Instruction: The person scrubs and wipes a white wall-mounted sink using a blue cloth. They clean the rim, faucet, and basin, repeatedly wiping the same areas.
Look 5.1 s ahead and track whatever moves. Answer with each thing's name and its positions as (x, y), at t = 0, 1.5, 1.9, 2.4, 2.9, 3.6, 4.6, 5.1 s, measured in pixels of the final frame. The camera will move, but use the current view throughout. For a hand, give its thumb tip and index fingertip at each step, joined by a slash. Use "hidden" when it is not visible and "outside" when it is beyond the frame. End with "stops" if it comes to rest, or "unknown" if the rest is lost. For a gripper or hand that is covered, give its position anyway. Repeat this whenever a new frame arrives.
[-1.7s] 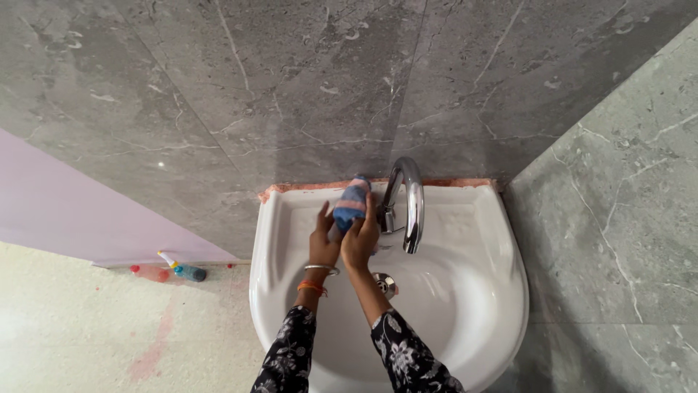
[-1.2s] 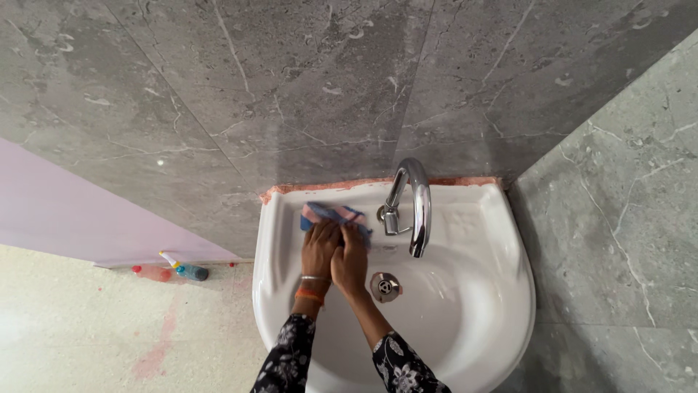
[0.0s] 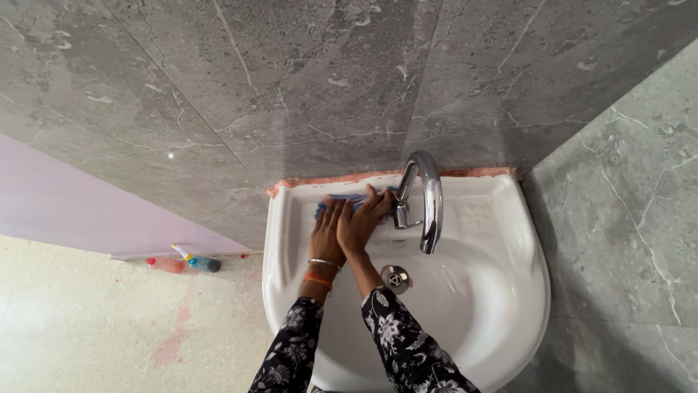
blue and pink striped cloth: (349, 204) (315, 243) (307, 265) (317, 232) (308, 208) (315, 220) (307, 296) (332, 340)
left hand: (356, 227)/(347, 199) (321, 302)/(298, 270) (319, 306)/(283, 287) (310, 265)/(286, 242) (290, 205)/(272, 186) (289, 231)/(287, 225) (301, 326)/(295, 298) (329, 360)/(326, 334)
right hand: (350, 200)/(370, 186) (307, 247)/(306, 230) (293, 283)/(296, 254) (291, 245)/(306, 214) (292, 213)/(308, 192) (296, 232)/(311, 208) (296, 322)/(303, 289) (334, 364)/(336, 331)

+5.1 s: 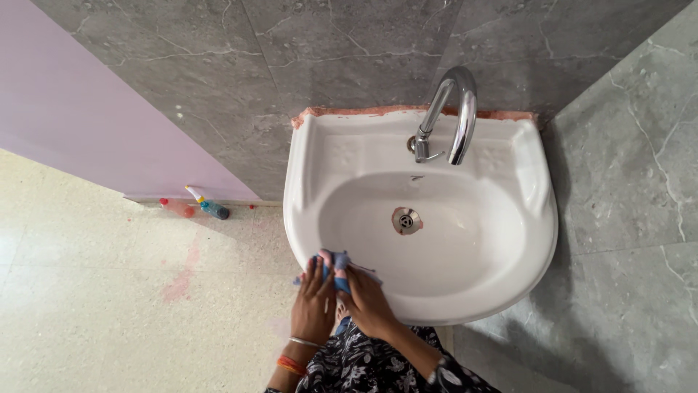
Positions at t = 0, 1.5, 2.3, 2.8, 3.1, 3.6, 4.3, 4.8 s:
blue and pink striped cloth: (337, 270) (467, 299) (510, 245) (471, 262) (448, 272) (388, 271) (339, 216) (362, 201)
left hand: (334, 287)/(332, 263) (456, 326)/(459, 295) (493, 296)/(478, 274) (456, 296)/(447, 288) (433, 300)/(425, 286) (383, 293)/(374, 272) (340, 227)/(357, 203) (371, 213)/(394, 197)
right hand: (339, 291)/(341, 263) (463, 321)/(485, 292) (493, 274)/(499, 249) (450, 275)/(458, 281) (429, 282)/(437, 295) (373, 291)/(372, 289) (360, 206)/(344, 204) (385, 204)/(385, 197)

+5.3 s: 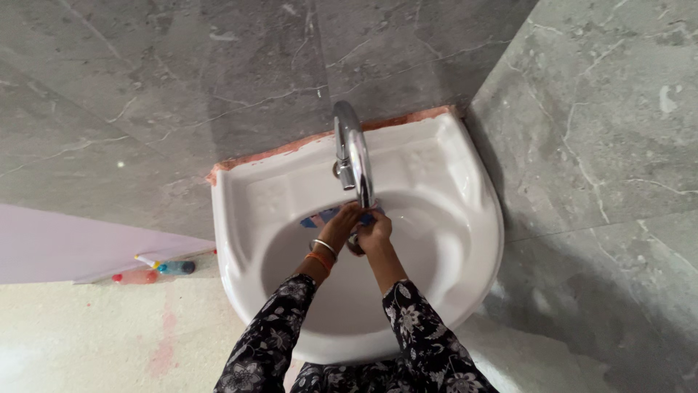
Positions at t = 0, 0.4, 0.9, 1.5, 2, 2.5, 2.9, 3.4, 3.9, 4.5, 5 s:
blue and pink striped cloth: (336, 217) (366, 211) (406, 214) (419, 233) (395, 291) (360, 262) (330, 194) (374, 181) (401, 166) (392, 155) (415, 166)
left hand: (344, 239)/(364, 217) (368, 217)/(397, 201) (385, 234)/(397, 211) (400, 275)/(404, 245) (387, 310)/(379, 308) (336, 268)/(341, 265) (309, 215)/(311, 187) (319, 235)/(299, 196) (336, 222)/(336, 199) (386, 188)/(381, 152) (414, 203)/(414, 174)
right hand: (374, 210)/(370, 202) (401, 208)/(395, 201) (386, 221)/(405, 207) (408, 246)/(414, 232) (399, 301)/(406, 297) (367, 270)/(366, 260) (344, 205)/(346, 191) (356, 188)/(357, 167) (411, 162)/(409, 154) (387, 186)/(382, 159) (418, 199)/(423, 171)

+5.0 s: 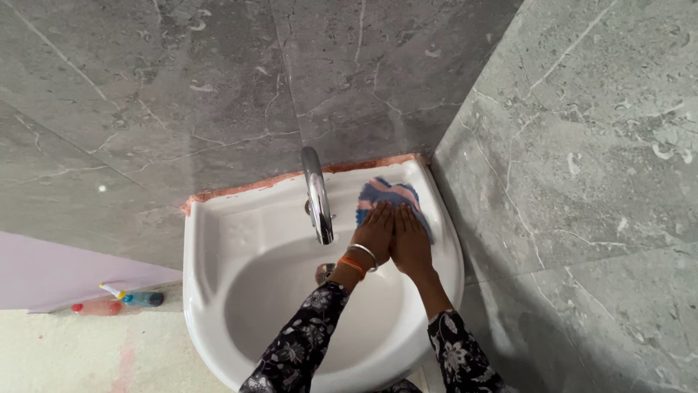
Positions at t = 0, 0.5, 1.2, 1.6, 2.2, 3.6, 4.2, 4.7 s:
blue and pink striped cloth: (390, 203) (364, 198) (325, 228) (285, 216) (269, 215) (246, 333) (344, 348) (399, 332)
left hand: (389, 238)/(389, 211) (358, 225)/(354, 196) (311, 254)/(307, 226) (284, 247)/(277, 219) (256, 237)/(244, 212) (265, 382)/(244, 348) outside/(336, 368) outside/(385, 347)
right hand: (392, 235)/(398, 209) (361, 219)/(362, 197) (316, 251)/(314, 224) (289, 238)/(284, 213) (256, 233)/(250, 208) (250, 373)/(229, 349) (338, 379)/(330, 351) (390, 363)/(384, 340)

